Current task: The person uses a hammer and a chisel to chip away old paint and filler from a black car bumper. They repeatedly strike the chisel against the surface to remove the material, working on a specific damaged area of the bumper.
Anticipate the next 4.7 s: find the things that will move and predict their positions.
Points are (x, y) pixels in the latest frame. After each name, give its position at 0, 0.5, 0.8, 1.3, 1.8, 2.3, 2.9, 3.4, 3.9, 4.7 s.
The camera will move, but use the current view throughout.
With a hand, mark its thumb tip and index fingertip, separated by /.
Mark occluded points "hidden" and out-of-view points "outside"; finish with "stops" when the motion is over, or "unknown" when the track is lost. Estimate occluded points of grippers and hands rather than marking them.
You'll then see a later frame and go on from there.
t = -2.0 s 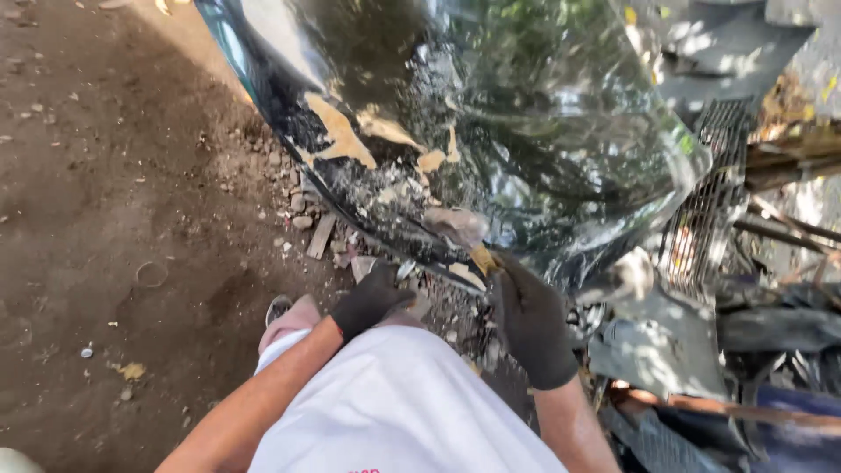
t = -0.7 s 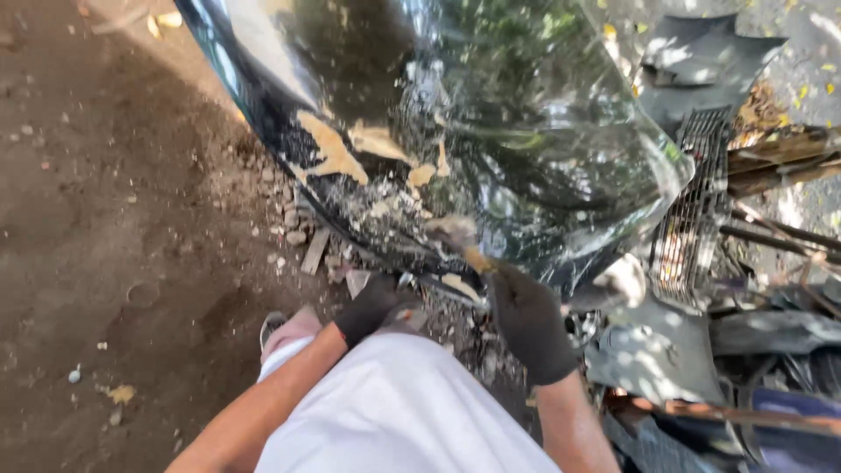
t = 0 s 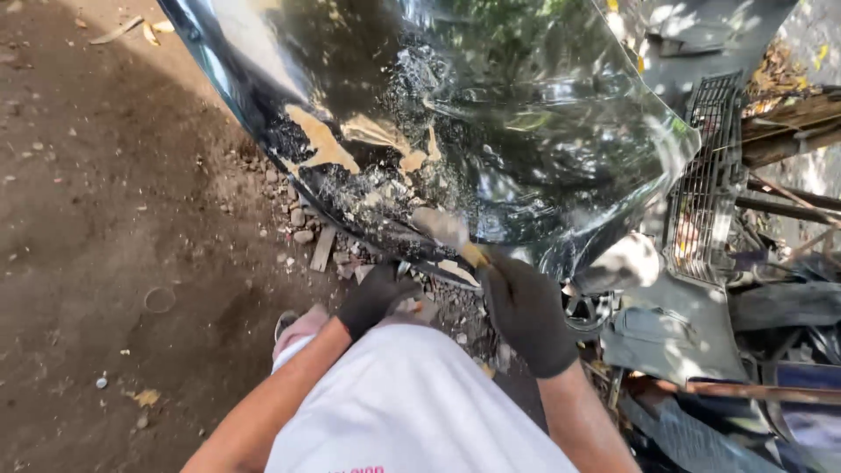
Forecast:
hammer with wooden handle: (463, 244) (451, 270) (449, 273) (451, 279) (462, 256) (454, 242) (438, 245) (426, 271) (435, 278) (416, 314)
left hand: (413, 296)/(416, 286) (418, 296)/(419, 276) (418, 305)/(420, 293) (417, 286)/(416, 273) (402, 293)/(405, 284) (406, 292)/(403, 293) (404, 288)/(407, 270) (407, 289)/(409, 283) (405, 294)/(405, 266) (408, 293)/(406, 291)
right hand: (488, 268)/(486, 250) (473, 290)/(469, 281) (468, 296)/(468, 283) (474, 303)/(473, 297) (484, 282)/(479, 276) (477, 265)/(473, 253) (465, 268)/(468, 257) (451, 289)/(449, 278) (459, 300)/(458, 287) (433, 330)/(439, 315)

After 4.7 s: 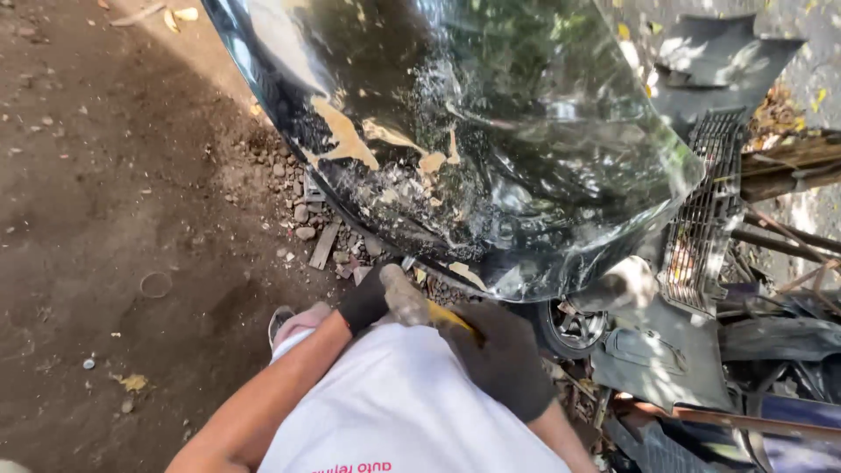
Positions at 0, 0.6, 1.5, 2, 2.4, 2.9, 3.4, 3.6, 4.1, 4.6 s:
hammer with wooden handle: (431, 310) (484, 256) (488, 246) (478, 238) (454, 224) (456, 232) (448, 250) (447, 225) (465, 222) (440, 225)
metal chisel: (407, 264) (403, 269) (401, 262) (405, 263) (399, 259) (402, 262) (392, 260) (390, 256) (388, 266) (393, 261)
left hand: (417, 290)/(415, 288) (422, 293)/(421, 284) (414, 270)/(411, 275) (415, 268)/(404, 279) (417, 275)/(421, 270) (415, 276)/(418, 273) (402, 268)/(399, 273) (402, 276)/(401, 272) (401, 271)/(399, 276) (409, 277)/(409, 271)
right hand: (448, 328)/(454, 313) (512, 285)/(504, 271) (507, 274)/(507, 262) (503, 269)/(499, 257) (476, 247)/(475, 251) (479, 257)/(478, 250) (471, 270)/(469, 261) (470, 249)/(470, 253) (489, 246)/(486, 234) (465, 246)/(466, 243)

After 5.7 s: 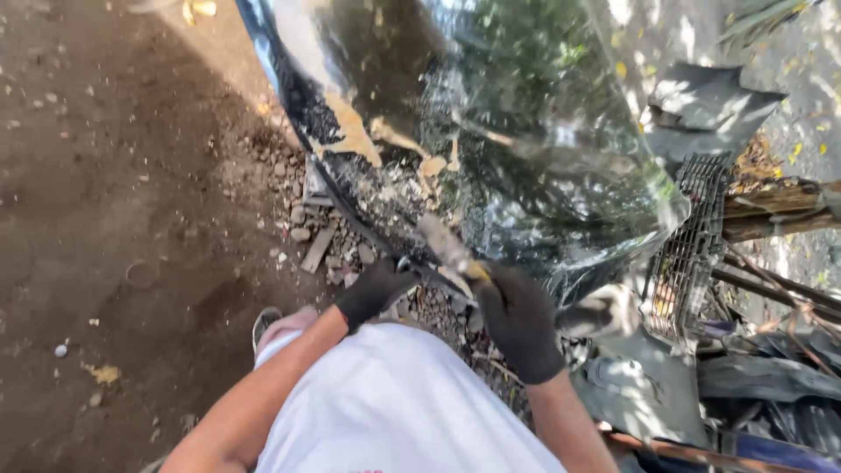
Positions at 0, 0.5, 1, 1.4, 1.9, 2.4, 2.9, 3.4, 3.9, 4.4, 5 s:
hammer with wooden handle: (463, 261) (460, 255) (474, 238) (490, 251) (515, 291) (522, 291) (500, 267) (513, 282) (503, 285) (493, 287) (508, 282)
metal chisel: (402, 265) (405, 267) (399, 257) (407, 269) (417, 285) (428, 302) (423, 297) (418, 285) (428, 287) (431, 288) (427, 283)
left hand: (421, 271)/(421, 268) (418, 279)/(426, 269) (404, 269)/(407, 265) (414, 288)/(419, 281) (420, 293)/(436, 296) (435, 303)/(438, 306) (442, 309)/(425, 319) (431, 296)/(422, 295) (438, 302)/(430, 301) stops
right hand: (481, 279)/(480, 263) (480, 278)/(479, 276) (495, 264)/(487, 255) (519, 278)/(510, 250) (545, 312)/(533, 284) (550, 308)/(543, 288) (528, 286)/(519, 258) (543, 304)/(536, 283) (537, 300)/(529, 293) (527, 302)/(514, 293) (531, 308)/(528, 294)

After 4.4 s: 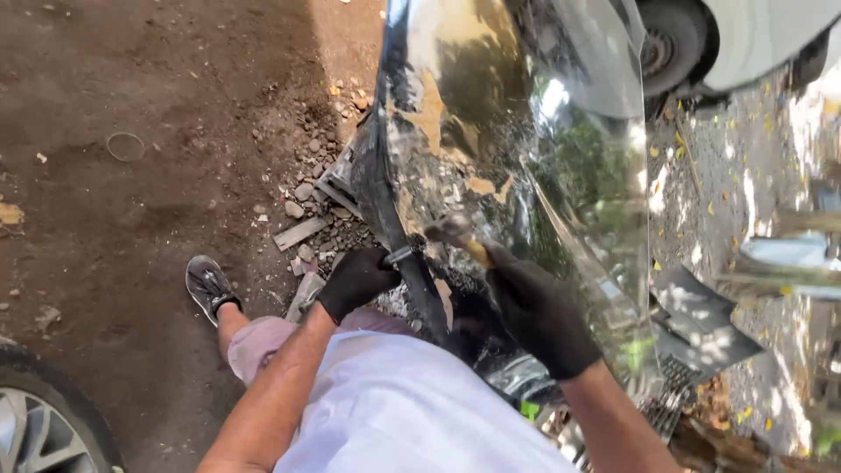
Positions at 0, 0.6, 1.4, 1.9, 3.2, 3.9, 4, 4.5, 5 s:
hammer with wooden handle: (469, 246) (488, 242) (466, 214) (457, 225) (457, 218) (457, 223) (478, 200) (473, 200) (470, 222)
left hand: (394, 274)/(389, 269) (396, 271)/(389, 267) (401, 284)/(397, 286) (397, 281)/(393, 279) (398, 282)/(400, 284) (396, 280)/(397, 279) (395, 282)/(394, 281) (396, 280)/(393, 282) (392, 268)/(390, 274)
right hand: (493, 281)/(487, 260) (494, 285)/(502, 260) (477, 262)/(485, 223) (474, 269)/(473, 233) (470, 258)/(469, 254) (466, 264)/(466, 255) (483, 251)/(488, 223) (474, 245)/(488, 211) (478, 265)/(481, 249)

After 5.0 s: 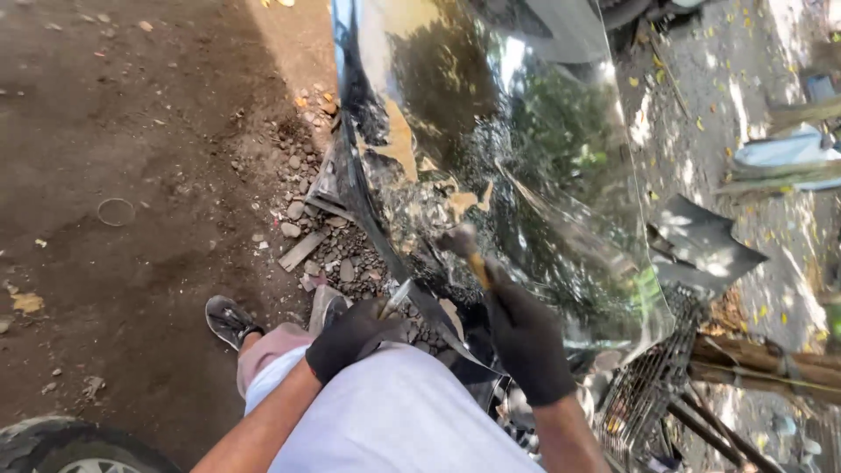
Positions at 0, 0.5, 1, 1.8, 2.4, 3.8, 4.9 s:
hammer with wooden handle: (473, 259) (489, 256) (474, 260) (493, 268) (498, 280) (466, 263) (460, 266)
left hand: (404, 312)/(403, 315) (405, 316)/(396, 310) (401, 304)/(393, 306) (408, 307)/(398, 306) (419, 297)/(407, 312) (390, 287)/(396, 288) (400, 282)/(394, 289)
right hand: (490, 301)/(490, 285) (497, 297)/(507, 266) (490, 297)/(494, 267) (498, 311)/(509, 282) (512, 317)/(514, 288) (474, 300)/(483, 273) (472, 299)/(478, 282)

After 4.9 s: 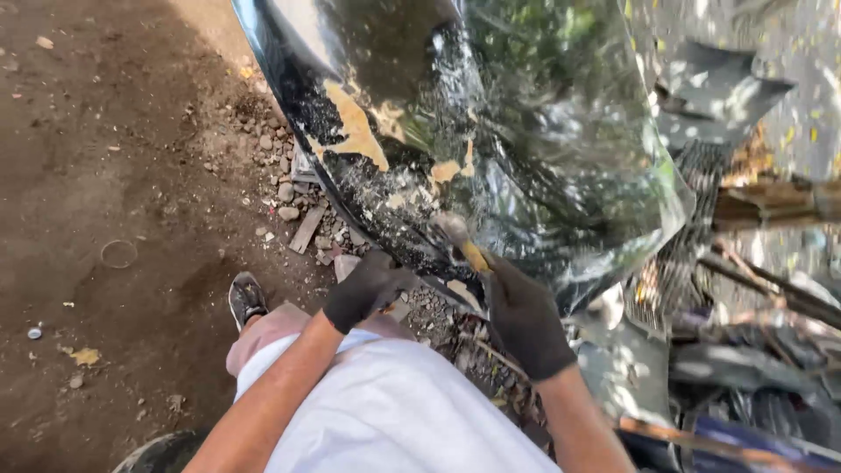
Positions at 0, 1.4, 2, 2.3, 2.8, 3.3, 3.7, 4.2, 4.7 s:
hammer with wooden handle: (467, 246) (475, 260) (473, 279) (467, 269) (465, 254) (449, 245) (460, 236) (447, 237) (457, 234)
left hand: (412, 269)/(409, 277) (423, 275)/(422, 277) (419, 280)/(421, 274) (406, 276)/(408, 272) (406, 269)/(408, 252) (410, 265)/(413, 260) (407, 254)/(407, 233) (413, 271)/(418, 250) (415, 271)/(422, 250)
right hand: (489, 277)/(490, 256) (496, 292)/(490, 265) (494, 303)/(491, 278) (487, 296)/(484, 273) (490, 289)/(483, 270) (470, 271)/(467, 262) (487, 269)/(485, 252) (469, 265)/(465, 247) (480, 265)/(474, 245)

